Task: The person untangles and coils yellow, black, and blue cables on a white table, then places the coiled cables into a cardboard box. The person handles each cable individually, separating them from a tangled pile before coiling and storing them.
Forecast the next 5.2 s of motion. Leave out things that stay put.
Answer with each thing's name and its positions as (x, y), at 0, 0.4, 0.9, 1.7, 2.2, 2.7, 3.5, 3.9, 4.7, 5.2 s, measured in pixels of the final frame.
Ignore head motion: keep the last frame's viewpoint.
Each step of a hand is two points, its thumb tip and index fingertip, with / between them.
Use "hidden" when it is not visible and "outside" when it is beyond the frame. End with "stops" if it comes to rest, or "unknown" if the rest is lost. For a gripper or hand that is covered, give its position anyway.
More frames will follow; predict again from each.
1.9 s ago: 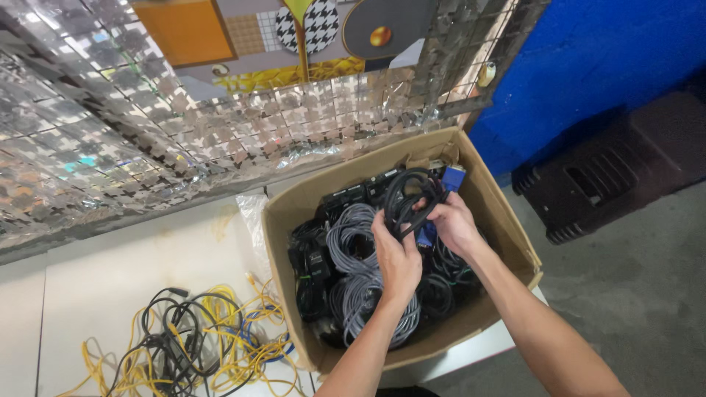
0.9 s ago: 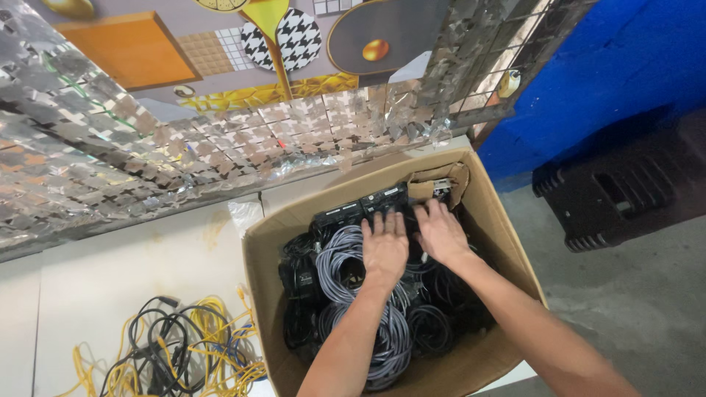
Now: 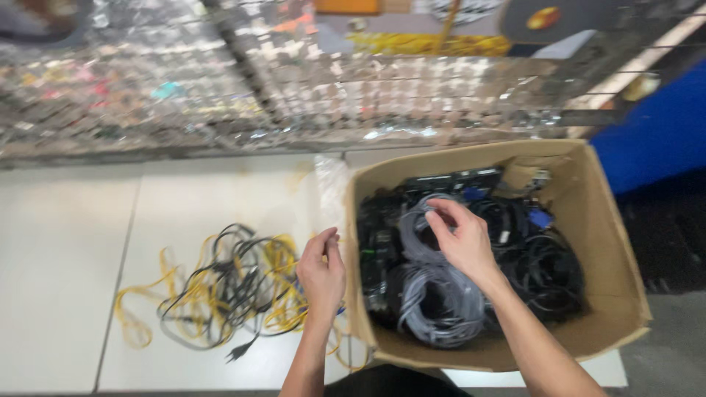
long yellow network cable: (309, 303) (301, 300) (339, 270) (236, 236) (117, 249) (198, 245) (241, 247) (270, 223) (307, 210) (298, 219)
tangle of black and yellow cables: (221, 287) (219, 302) (159, 289) stops
coiled blue network cable: (298, 299) (298, 299) (298, 299) (298, 299) (309, 319) (313, 313) stops
left hand: (331, 241)/(332, 232) (245, 311)/(239, 308) (142, 293)/(139, 295) (190, 261)/(198, 253) (87, 266)/(83, 254) (147, 273)/(152, 250) (199, 292)/(173, 263) (160, 259)/(168, 257) (143, 260)/(162, 260) (129, 285)/(149, 286)
right hand: (430, 215)/(432, 201) (263, 310)/(269, 285) (325, 254)/(324, 254) (271, 298)/(281, 276) (300, 333)/(314, 309) (270, 318)/(284, 301) (237, 269)/(247, 261) (289, 224)/(288, 233) (371, 197)/(346, 201) (356, 219)/(353, 207)

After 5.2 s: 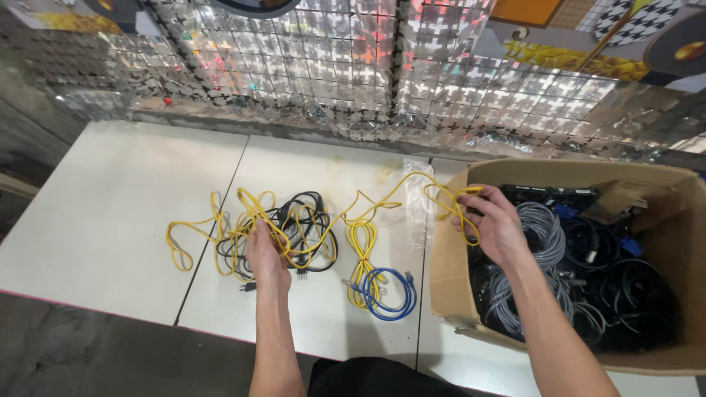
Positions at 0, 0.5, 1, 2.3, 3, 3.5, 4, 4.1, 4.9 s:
long yellow network cable: (403, 198) (396, 207) (341, 224) (345, 225) (383, 223) (398, 232) (361, 226) (364, 229) (384, 230)
left hand: (258, 222)/(271, 228) (279, 222)/(248, 214) (342, 207)/(346, 212) (362, 231)/(353, 199) (369, 231)/(369, 220) (374, 254)/(377, 250) (364, 231)/(364, 236) (361, 230)/(365, 227) (365, 244)/(371, 228)
right hand: (476, 198)/(471, 190) (444, 201)/(426, 202) (376, 232)/(386, 213) (378, 238)/(381, 240) (434, 208)/(414, 225) (456, 181)/(450, 199) (362, 246)/(368, 223) (362, 238)/(370, 222) (397, 207)/(397, 219)

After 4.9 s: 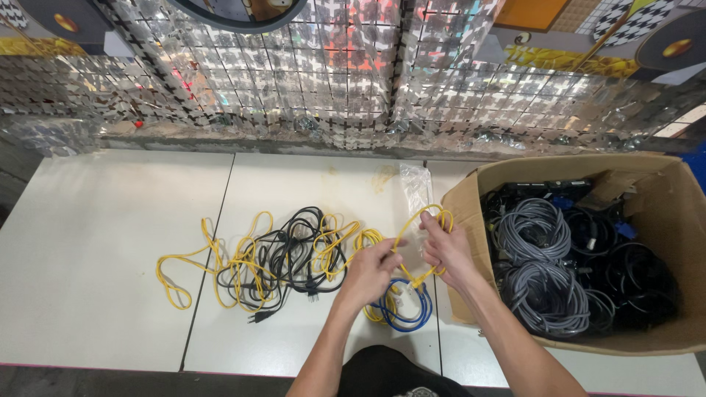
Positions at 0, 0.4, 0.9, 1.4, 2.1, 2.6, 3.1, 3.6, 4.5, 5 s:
long yellow network cable: (417, 240) (419, 234) (429, 235) (416, 235) (436, 221) (441, 220) (428, 246) (421, 252) (341, 240) (284, 250)
left hand: (400, 257)/(404, 240) (394, 248)/(390, 241) (421, 267)/(416, 252) (408, 254)/(406, 252) (399, 250)/(404, 254) (409, 257)/(410, 258) (391, 225)/(387, 197) (401, 240)/(404, 220) (317, 207)/(326, 205) (196, 224)/(207, 216)
right hand: (427, 217)/(427, 228) (446, 209)/(444, 221) (447, 203)/(453, 206) (405, 246)/(405, 232) (448, 198)/(438, 212) (466, 189)/(451, 201) (416, 231)/(414, 238) (417, 232)/(405, 234) (419, 243)/(413, 229) (369, 234)/(376, 229)

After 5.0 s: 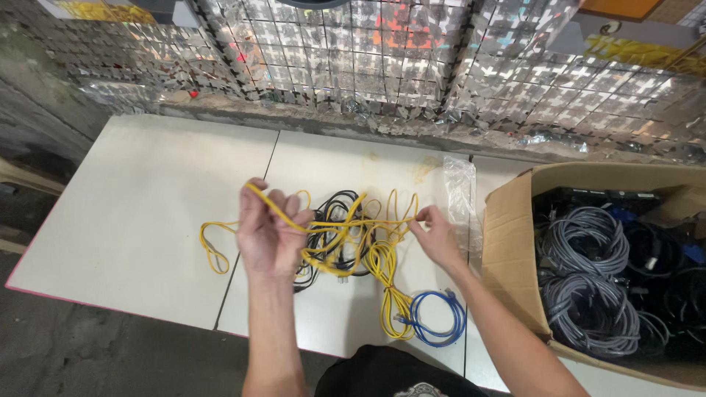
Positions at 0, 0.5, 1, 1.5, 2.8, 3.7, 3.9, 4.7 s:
long yellow network cable: (325, 229) (262, 257) (265, 273) (270, 274) (487, 235) (438, 221) (446, 224) (493, 252)
left hand: (248, 194)/(259, 187) (197, 208)/(211, 200) (211, 217)/(223, 214) (233, 218)/(248, 215) (390, 260)/(385, 256) (417, 207)/(420, 227) (423, 214)/(414, 223) (460, 295)/(461, 284)
right hand: (409, 223)/(416, 219) (390, 246)/(404, 218) (361, 243)/(374, 247) (384, 251)/(387, 243) (565, 207)/(563, 199) (464, 227)/(449, 232) (475, 225)/(459, 233) (553, 212)/(527, 197)

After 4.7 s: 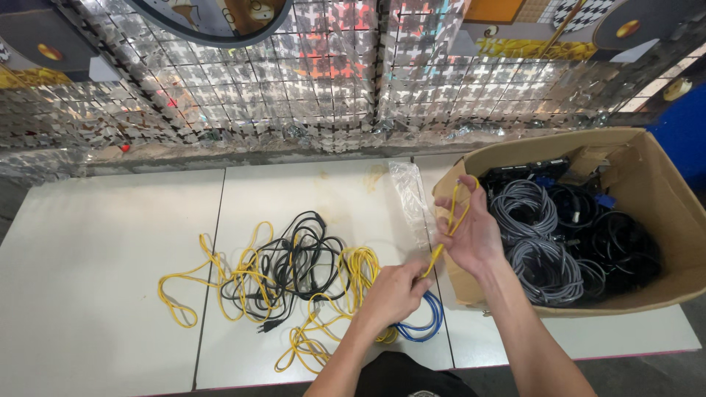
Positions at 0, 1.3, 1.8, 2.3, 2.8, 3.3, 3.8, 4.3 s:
long yellow network cable: (445, 234) (402, 257) (423, 241) (430, 239) (432, 232) (429, 245) (432, 235) (435, 232)
left hand: (427, 281)/(425, 271) (385, 212)/(379, 206) (411, 238)/(401, 238) (376, 230)/(375, 221) (400, 268)/(400, 260) (401, 264)/(399, 255) (413, 261)/(401, 251) (380, 243)/(378, 237)
right hand: (483, 187)/(460, 179) (391, 255)/(397, 263) (415, 217)/(414, 233) (428, 210)/(430, 228) (434, 201)/(429, 221) (421, 227)/(421, 239) (426, 215)/(422, 225) (438, 211)/(433, 219)

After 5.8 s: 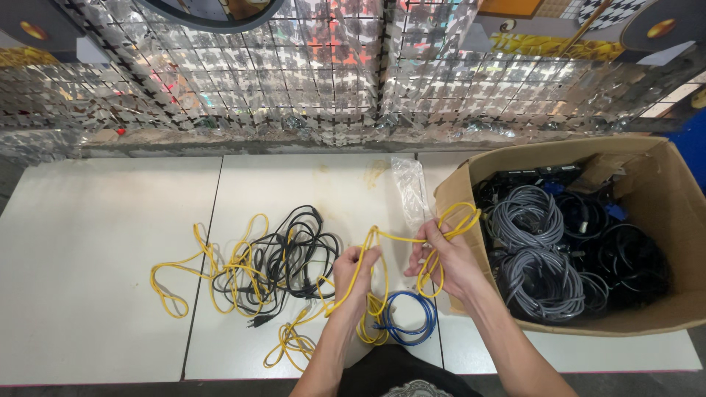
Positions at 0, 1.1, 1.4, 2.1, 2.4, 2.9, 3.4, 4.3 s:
long yellow network cable: (430, 245) (445, 235) (456, 235) (411, 249) (405, 255) (400, 250) (382, 253) (452, 243)
left hand: (376, 246)/(370, 260) (402, 248)/(400, 243) (407, 255)/(421, 259) (394, 245)/(393, 241) (383, 235)/(385, 229) (386, 235)/(389, 226) (379, 226)/(372, 216) (399, 273)/(400, 271)
right hand: (432, 224)/(422, 236) (467, 210)/(450, 231) (483, 200)/(463, 221) (398, 254)/(406, 253) (396, 255)/(387, 253) (399, 258)/(397, 257) (378, 272)/(375, 264) (436, 227)/(436, 231)

